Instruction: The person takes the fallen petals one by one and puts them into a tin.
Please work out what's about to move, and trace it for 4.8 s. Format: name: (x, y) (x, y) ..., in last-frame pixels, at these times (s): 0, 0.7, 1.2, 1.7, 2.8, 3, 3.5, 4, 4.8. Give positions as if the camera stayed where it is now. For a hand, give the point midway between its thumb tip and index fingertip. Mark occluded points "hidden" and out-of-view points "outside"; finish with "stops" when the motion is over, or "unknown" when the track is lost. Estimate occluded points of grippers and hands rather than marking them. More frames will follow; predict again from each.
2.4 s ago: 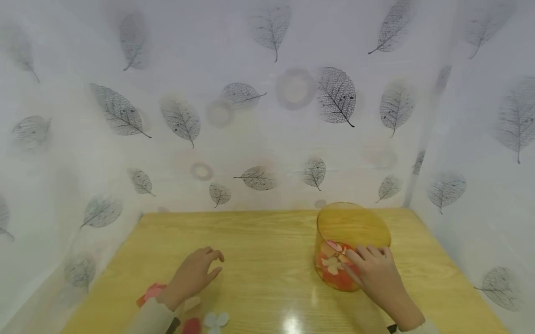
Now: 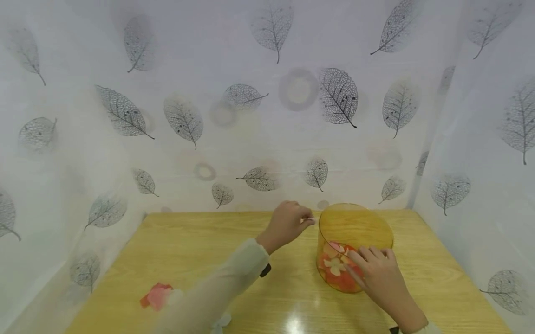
small white petal: (311, 220) (356, 228) hidden hidden hidden hidden hidden hidden hidden
pale blue-white flower-shaped petal: (222, 324) hidden hidden hidden hidden (227, 321) (224, 319) (221, 317) (242, 272)
left hand: (314, 223) (357, 232) (358, 231) (353, 220) (234, 321) (236, 328) (229, 317) (224, 314) (243, 270)

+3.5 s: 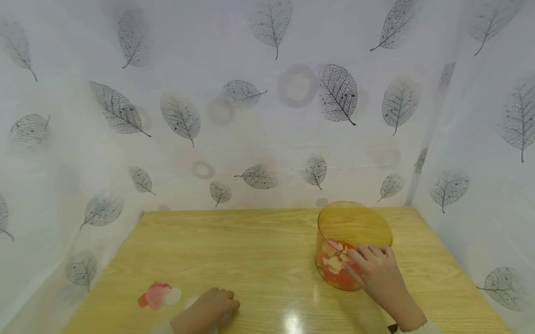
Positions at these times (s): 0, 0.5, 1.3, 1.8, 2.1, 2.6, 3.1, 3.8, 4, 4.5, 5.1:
pale blue-white flower-shaped petal: (223, 318) (220, 317) (241, 272) (301, 229) (327, 222) (334, 264) stops
large light pink petal: (155, 296) (155, 296) (155, 296) (155, 296) (155, 296) (155, 296) (155, 296) (155, 296) (155, 296) (157, 298) (170, 289)
red petal: (163, 285) (163, 285) (163, 285) (163, 285) (163, 285) (163, 285) (163, 285) (163, 285) (163, 285) (164, 286) (179, 277)
round white petal: (172, 296) (172, 296) (172, 296) (172, 296) (172, 296) (172, 296) (172, 296) (172, 296) (172, 296) (172, 296) (188, 289)
orange-red petal: (142, 301) (142, 301) (142, 301) (142, 301) (142, 301) (142, 301) (142, 301) (142, 301) (142, 301) (151, 298) (159, 295)
left hand: (228, 316) (223, 313) (242, 269) (299, 226) (325, 218) (342, 218) (328, 224) (205, 254) (174, 268) (159, 288) (170, 279)

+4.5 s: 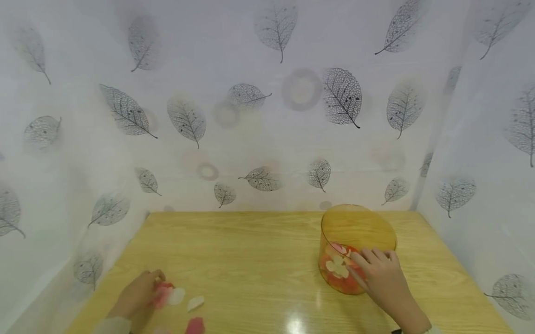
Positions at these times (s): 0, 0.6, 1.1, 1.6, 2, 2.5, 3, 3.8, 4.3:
deep pink petal: hidden hidden (183, 265) (193, 265) (223, 242) (306, 225) (337, 233) (327, 266) (327, 266)
large light pink petal: (161, 297) (174, 288) (187, 275) (207, 269) (216, 274) stops
red petal: (168, 285) (183, 277) (195, 266) (201, 272) stops
round white petal: (176, 297) (191, 289) stops
left hand: (163, 287) (174, 279) (187, 266) (193, 263) (224, 241) (306, 223) (343, 219) (266, 237) (215, 266)

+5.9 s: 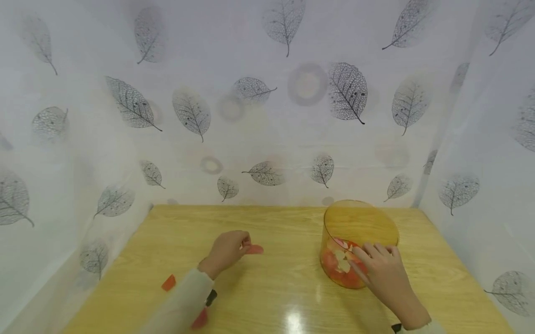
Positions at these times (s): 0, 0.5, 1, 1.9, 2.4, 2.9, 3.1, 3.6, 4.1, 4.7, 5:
large light pink petal: (253, 250) (324, 223) (356, 226) (342, 243) stops
rose-pink petal: (201, 319) (201, 319) (201, 319) (201, 319) hidden hidden hidden (199, 316) (199, 310) (204, 281) (233, 252)
left hand: (250, 248) (318, 222) (351, 223) (352, 216) (299, 253) (229, 301) (210, 311) (203, 317) (206, 307) (210, 279) (243, 249)

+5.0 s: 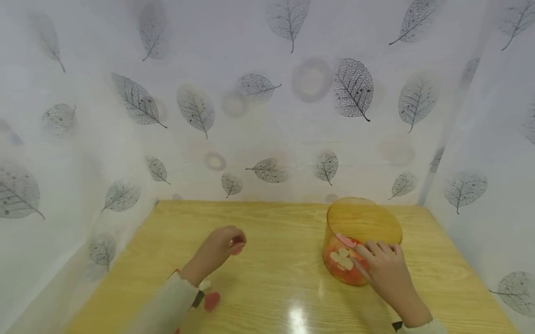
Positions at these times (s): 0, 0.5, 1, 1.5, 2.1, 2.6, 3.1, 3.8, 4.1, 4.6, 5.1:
rose-pink petal: (237, 249) (334, 219) hidden hidden hidden hidden hidden hidden hidden hidden hidden
dark rose-pink petal: (211, 301) (211, 301) (211, 301) (211, 301) (211, 301) (214, 303) (217, 303) (226, 289) (231, 281) (301, 227) (350, 214)
left hand: (246, 245) (339, 219) (341, 220) (262, 244) (218, 292) (212, 305) (219, 302) (217, 302) (233, 285) (306, 232) (352, 220)

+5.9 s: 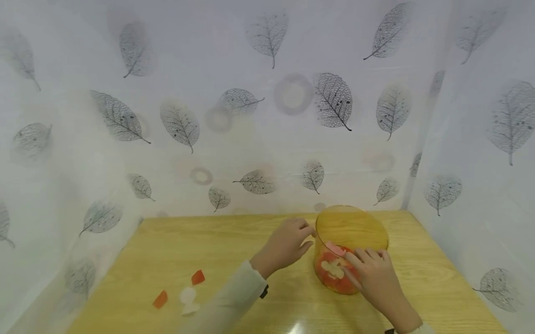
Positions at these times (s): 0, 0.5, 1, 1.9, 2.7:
red petal: (197, 277) (198, 277) (198, 276) (221, 260) hidden
left hand: (313, 242) (228, 264) (199, 279) (223, 263) (335, 227)

